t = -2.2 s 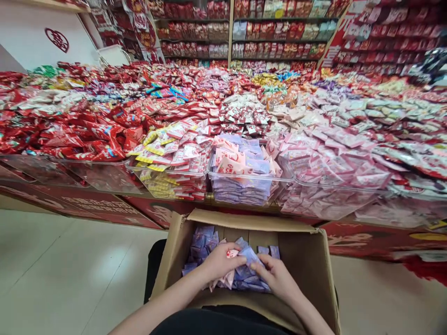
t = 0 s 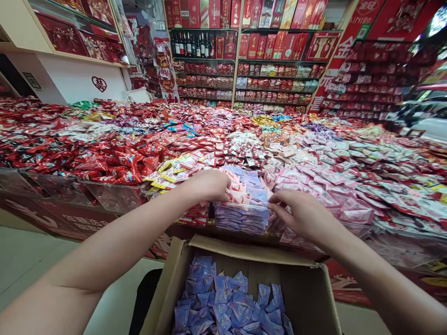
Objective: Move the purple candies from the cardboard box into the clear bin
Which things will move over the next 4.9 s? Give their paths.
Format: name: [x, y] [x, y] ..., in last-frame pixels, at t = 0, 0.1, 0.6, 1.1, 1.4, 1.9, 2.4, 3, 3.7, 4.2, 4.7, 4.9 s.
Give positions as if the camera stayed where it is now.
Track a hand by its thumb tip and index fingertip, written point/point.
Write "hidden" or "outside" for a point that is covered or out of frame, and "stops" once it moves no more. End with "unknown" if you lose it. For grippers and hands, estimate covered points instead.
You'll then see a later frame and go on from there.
bunch of pink candy packets: hidden hidden [223, 287] [217, 290] [222, 298] [226, 271] [221, 279] [236, 192] hidden hidden hidden hidden
purple candy packet: hidden hidden hidden hidden [248, 281] [253, 273] [244, 286] [263, 183] [256, 188] [264, 160] [257, 188] [255, 191]
left hand: [230, 199]/[224, 192] [230, 197]/[223, 192] [236, 315]/[241, 295] [230, 296]/[228, 289] [240, 272]/[239, 272] [245, 266]/[241, 255] [239, 281]/[237, 271] [233, 199]/[239, 194] [226, 192]/[229, 189] [261, 170]/[262, 165] [232, 187]/[238, 180] [231, 187]/[237, 179]
right hand: [272, 205]/[270, 206] [273, 223]/[271, 227] unknown

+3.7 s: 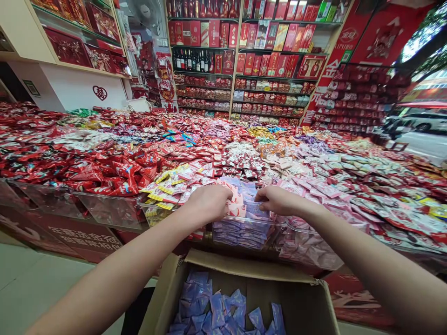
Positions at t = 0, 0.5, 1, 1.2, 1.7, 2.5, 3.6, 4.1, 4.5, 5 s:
bunch of pink candy packets: hidden hidden hidden hidden [236, 219] [226, 251] [184, 269] [189, 271] [189, 272] [239, 311]
purple candy packet: [256, 201] [263, 176] [256, 202] [254, 205] [258, 209] stops
left hand: [225, 206]/[229, 203] [261, 186]/[261, 180] [231, 201]/[237, 193] [230, 201]/[236, 192] [235, 187]/[239, 199] [238, 254]/[231, 238] [189, 269]/[185, 267] [197, 274]/[190, 270] [197, 273]/[192, 270] [244, 325]/[236, 321]
right hand: [263, 208]/[256, 205] [261, 186]/[261, 180] [265, 197]/[260, 198] [261, 203]/[256, 204] [245, 234]/[243, 214] [240, 257]/[238, 254] outside outside/[249, 331] unknown

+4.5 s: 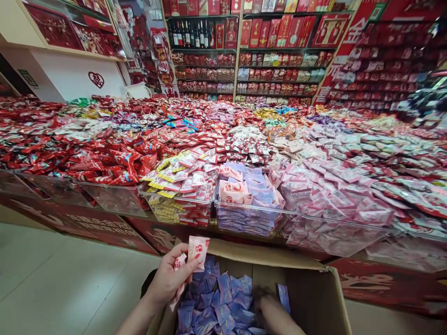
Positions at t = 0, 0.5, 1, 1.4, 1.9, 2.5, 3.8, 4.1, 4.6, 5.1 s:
bunch of pink candy packets: [193, 258] [243, 295] [240, 294] [233, 278] [240, 261] [236, 261] [185, 238] [188, 238] [188, 238] [228, 232]
purple candy packet: hidden [251, 267] [257, 266] [266, 279] [264, 260] [256, 273] [257, 170] [255, 176] stops
left hand: [200, 258]/[195, 255] [249, 308]/[241, 303] [243, 302]/[240, 304] [242, 279]/[247, 270] [245, 262]/[244, 258] [241, 261]/[240, 258] [193, 238]/[189, 239] [195, 240]/[192, 239] [196, 239]/[192, 238] [239, 235]/[233, 226]

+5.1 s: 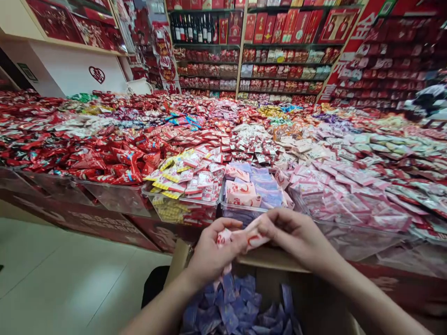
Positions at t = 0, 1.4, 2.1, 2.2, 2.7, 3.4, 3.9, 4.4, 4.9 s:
bunch of pink candy packets: [237, 238] [218, 262] [208, 249] [208, 249] [207, 252] [220, 245] [210, 257] stops
pink candy packet: hidden [276, 231] [221, 251] [218, 249] [218, 253] hidden hidden hidden hidden
pink candy packet: [242, 194] [242, 194] [242, 194] [242, 194] [242, 194] [233, 252] [221, 268] [218, 269] [215, 271]
left hand: [250, 241]/[242, 230] [237, 242]/[234, 235] [215, 246]/[214, 229] [213, 243]/[211, 231] [210, 243]/[209, 232] [221, 241]/[225, 231] [213, 243]/[216, 238] unknown
right hand: [258, 231]/[257, 237] [282, 230]/[285, 228] [229, 243]/[218, 235] [232, 243]/[222, 236] [253, 194]/[249, 196] [240, 252]/[238, 257] [238, 191]/[239, 185] [236, 179]/[239, 176] [234, 183]/[234, 174]

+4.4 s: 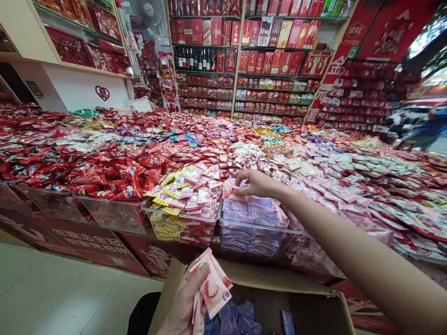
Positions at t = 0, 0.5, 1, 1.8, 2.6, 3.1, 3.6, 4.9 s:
bunch of pink candy packets: [209, 276] [208, 277] [205, 277] [208, 278] [208, 280] [209, 280] [238, 265] [233, 286]
pink candy packet: [218, 289] [215, 291] [212, 289] [214, 292] [214, 295] [214, 294] [245, 282] hidden
pink candy packet: [233, 191] [232, 191] [271, 184] [273, 186] [271, 186] [272, 189] [258, 258] hidden
right hand: [236, 195]/[238, 192] [233, 199]/[233, 189] [269, 185]/[274, 182] [272, 187]/[278, 186] [270, 189]/[273, 185] [264, 186]/[268, 186] [260, 252]/[263, 260] [291, 197]/[302, 203]

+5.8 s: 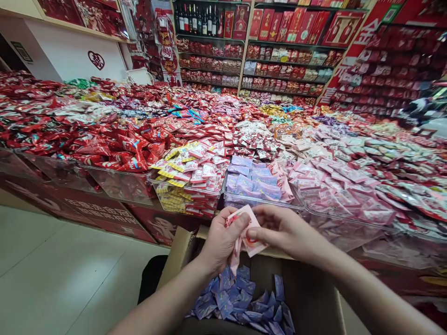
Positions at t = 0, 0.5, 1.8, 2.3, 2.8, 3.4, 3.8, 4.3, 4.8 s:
bunch of pink candy packets: [239, 229] [239, 240] [286, 178] [276, 170] [261, 232] [238, 247] [224, 261] [226, 265] [229, 273]
pink candy packet: hidden hidden hidden [286, 174] [285, 244] [315, 190] [290, 185] [285, 183] [286, 186]
left hand: [246, 215]/[241, 218] [256, 229]/[252, 227] [285, 180]/[289, 179] [291, 144]/[290, 155] [285, 230]/[276, 230] [253, 236]/[250, 239] [241, 256]/[238, 258] [243, 261]/[239, 262] [233, 252]/[238, 256]
right hand: [253, 227]/[250, 218] [264, 226]/[264, 228] [292, 177]/[294, 177] [280, 195]/[281, 177] [294, 249]/[291, 231] [316, 201]/[319, 196] [292, 180]/[299, 185] [288, 186]/[293, 186] [286, 184]/[294, 186]

